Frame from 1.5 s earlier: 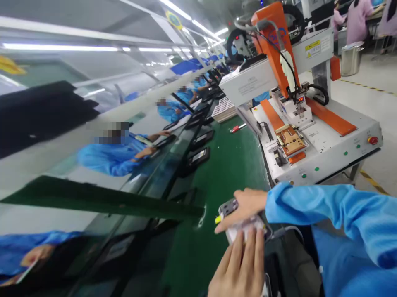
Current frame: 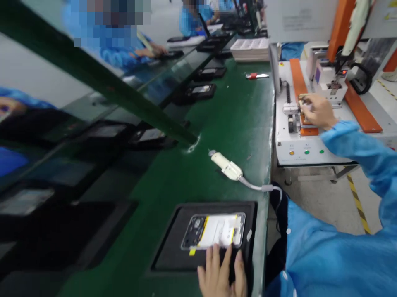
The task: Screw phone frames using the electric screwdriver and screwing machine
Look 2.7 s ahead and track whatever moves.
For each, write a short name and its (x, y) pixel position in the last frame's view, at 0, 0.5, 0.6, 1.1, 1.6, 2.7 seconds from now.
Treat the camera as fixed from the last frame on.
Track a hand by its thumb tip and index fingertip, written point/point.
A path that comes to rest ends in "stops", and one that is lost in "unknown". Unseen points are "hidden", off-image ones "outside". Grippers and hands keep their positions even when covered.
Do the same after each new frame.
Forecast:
white electric screwdriver: (226, 166) (226, 166) (226, 166) (226, 166) (228, 167) outside
right hand: (306, 109)/(308, 107) (327, 149)/(332, 149) (327, 149)/(333, 149) (299, 145)/(302, 141) (226, 159)/(225, 161) outside/(171, 268)

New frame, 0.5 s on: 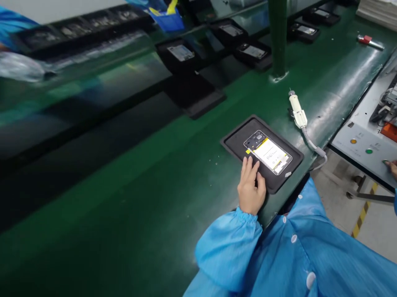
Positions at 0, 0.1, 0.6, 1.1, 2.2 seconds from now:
white electric screwdriver: (297, 110) (297, 110) (297, 110) (295, 114) (237, 176)
left hand: (258, 174)/(261, 161) (257, 175)/(260, 162) (255, 176)/(259, 164) (253, 175)/(258, 165) (277, 153)/(266, 129)
right hand: (385, 164)/(391, 168) (385, 164)/(392, 167) (364, 140)/(367, 138) (293, 107)/(290, 108) (237, 174)/(243, 149)

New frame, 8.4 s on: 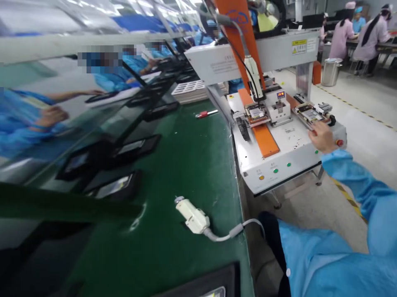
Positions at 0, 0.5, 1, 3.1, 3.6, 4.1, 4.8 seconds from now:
phone frame with yellow tab: (214, 293) (214, 293) (214, 293) (214, 293) (214, 293) outside hidden

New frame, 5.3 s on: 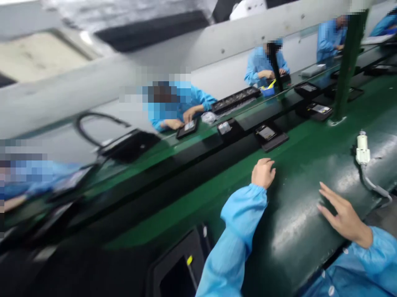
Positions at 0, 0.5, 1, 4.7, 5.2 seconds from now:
black foam tray: (270, 136) (294, 141) (335, 200) (337, 190) (334, 176)
phone frame with yellow tab: (266, 132) (287, 139) (328, 187) hidden hidden
left hand: (271, 170)/(270, 164) (301, 157)/(301, 154) (322, 197)/(317, 191) (346, 231)/(347, 217) (346, 209)/(340, 196)
right hand: (321, 207)/(317, 191) (342, 205)/(350, 185) (346, 191)/(341, 179) unknown

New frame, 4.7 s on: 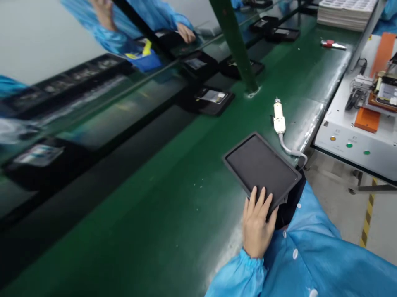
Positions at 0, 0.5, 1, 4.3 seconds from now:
black foam tray: (262, 171) (251, 159) (248, 162) (248, 162)
phone frame with yellow tab: (212, 96) (212, 96) (205, 100) (234, 193)
left hand: (275, 206)/(274, 193) (271, 187)/(265, 176) (253, 196)/(245, 184) (232, 192)/(234, 178)

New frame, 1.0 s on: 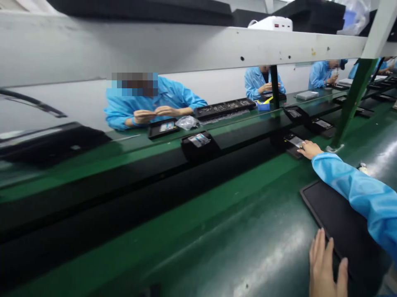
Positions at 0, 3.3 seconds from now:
phone frame with yellow tab: (296, 142) (315, 243)
left hand: (339, 262)/(332, 239) (332, 245)/(320, 225)

